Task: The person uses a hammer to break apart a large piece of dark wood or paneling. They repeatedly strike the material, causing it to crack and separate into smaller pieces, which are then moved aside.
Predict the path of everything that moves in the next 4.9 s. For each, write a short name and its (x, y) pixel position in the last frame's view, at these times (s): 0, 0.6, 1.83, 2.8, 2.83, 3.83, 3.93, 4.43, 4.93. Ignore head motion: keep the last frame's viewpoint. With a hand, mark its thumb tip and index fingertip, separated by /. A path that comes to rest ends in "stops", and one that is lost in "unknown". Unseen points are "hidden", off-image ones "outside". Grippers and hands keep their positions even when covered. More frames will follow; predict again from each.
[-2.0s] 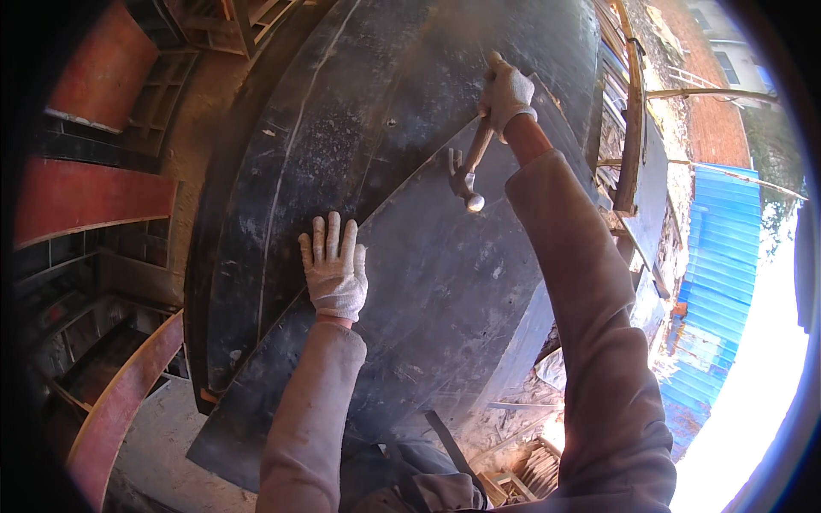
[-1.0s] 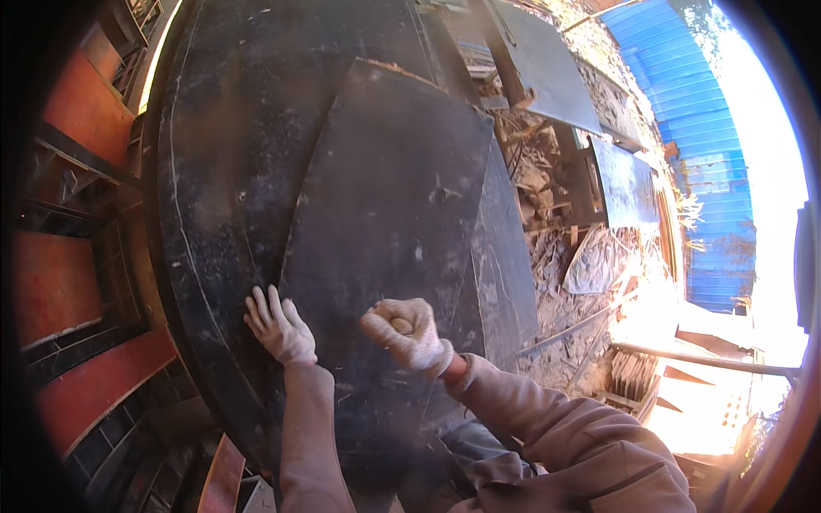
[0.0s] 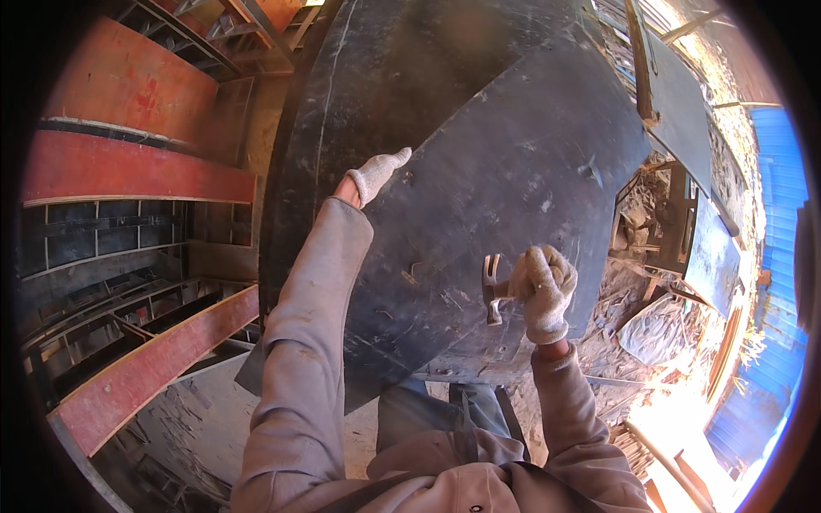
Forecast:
claw hammer with wooden handle: (508, 290) (485, 245) (600, 356) (537, 422) (538, 431) (523, 393) (533, 364) (531, 338) (545, 343)
long narrow dark plywood panel: (462, 237) (469, 224) (535, 320) (419, 361) (422, 355) (444, 328) (444, 328) (438, 314) (430, 307)
left hand: (410, 146)/(409, 161) (423, 150)/(424, 166) (419, 430)/(420, 382) (418, 410)/(430, 394) (427, 404)/(439, 387) (479, 391)/(490, 391) (437, 390)/(454, 389) (363, 406)/(379, 389) (349, 412)/(362, 400)
right hand: (535, 248)/(533, 281) (508, 197)/(516, 229) (673, 321)/(645, 343) (557, 381)/(550, 383) (565, 390)/(557, 390) (534, 397)/(544, 387) (536, 379)/(549, 372) (542, 347)/(548, 341) (536, 359)/(542, 359)

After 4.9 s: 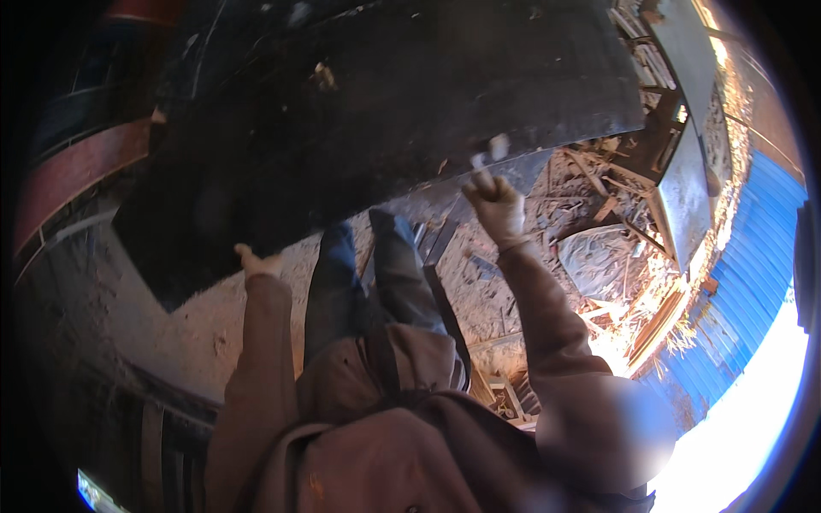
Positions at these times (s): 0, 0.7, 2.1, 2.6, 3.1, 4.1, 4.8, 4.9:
claw hammer with wooden handle: (486, 173) (498, 201) (481, 171) (489, 189) (568, 191) hidden hidden hidden
long narrow dark plywood panel: (353, 122) (363, 120) (360, 118) (366, 125) (309, 95) (215, 327) (260, 408) (265, 418)
left hand: (238, 244)/(257, 234) (239, 238)/(255, 230) (242, 229)/(262, 220) (236, 235)/(255, 226) (173, 217)/(194, 227) (215, 330)/(238, 333) (272, 441)/(277, 434) (280, 452)/(283, 445)
right hand: (471, 191)/(479, 196) (491, 220)/(468, 227) (482, 175)/(490, 192) (489, 197)/(496, 205) (563, 164)/(539, 191) (416, 61)/(421, 38) (192, 350)/(191, 341) (189, 380)/(189, 375)

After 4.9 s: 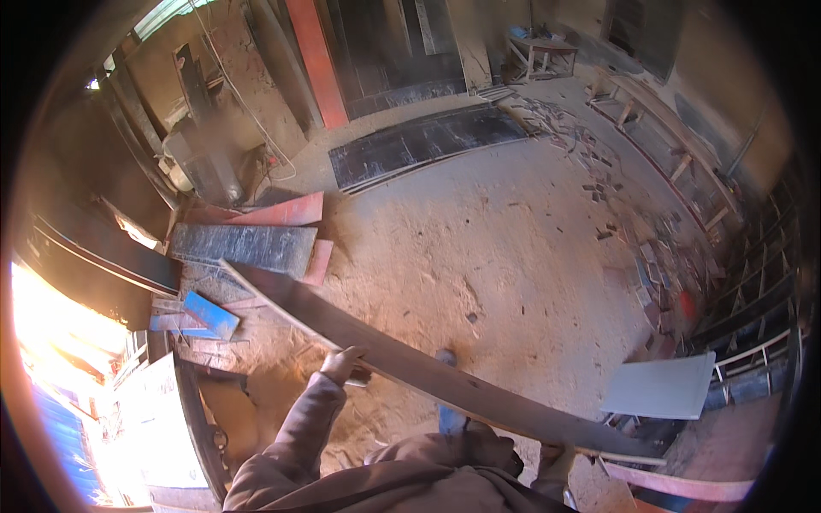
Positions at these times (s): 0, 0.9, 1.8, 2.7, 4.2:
claw hammer with wooden handle: hidden (517, 237) (393, 445) outside outside
long narrow dark plywood panel: (417, 372) (432, 95) hidden hidden hidden
left hand: (363, 346)/(366, 356) (397, 167)/(401, 173) (553, 359)/(545, 357) outside outside
right hand: (566, 434)/(565, 431) (495, 245)/(497, 252) (400, 435)/(395, 431) outside outside

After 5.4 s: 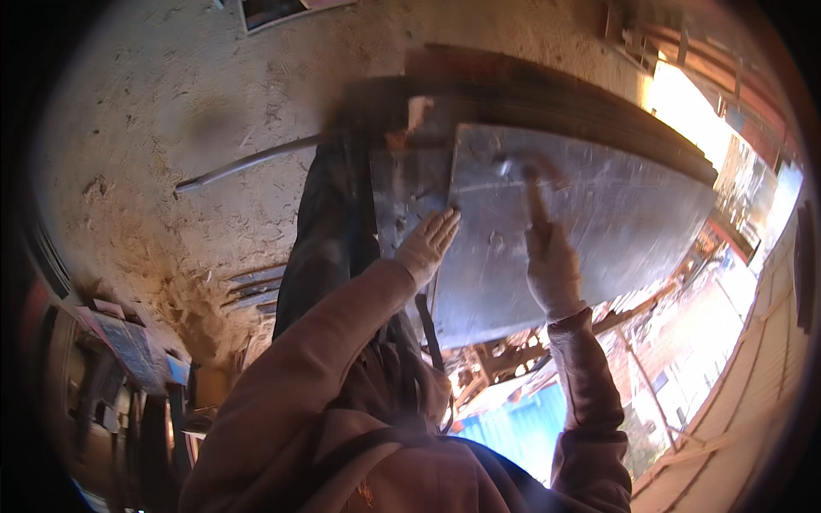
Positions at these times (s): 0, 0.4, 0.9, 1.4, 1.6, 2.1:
claw hammer with wooden handle: (535, 200) (521, 209) (515, 251) (474, 203) (460, 171) (428, 142)
left hand: (440, 253)/(455, 219) (422, 248)/(442, 222) (441, 124)/(428, 96) (480, 100)/(448, 121) (483, 106)/(446, 130) (499, 115)/(461, 129)
right hand: (529, 227)/(541, 228) (501, 230)/(513, 228) (512, 272)/(501, 254) (472, 185)/(457, 188) (461, 147)/(448, 150) (428, 107)/(410, 117)

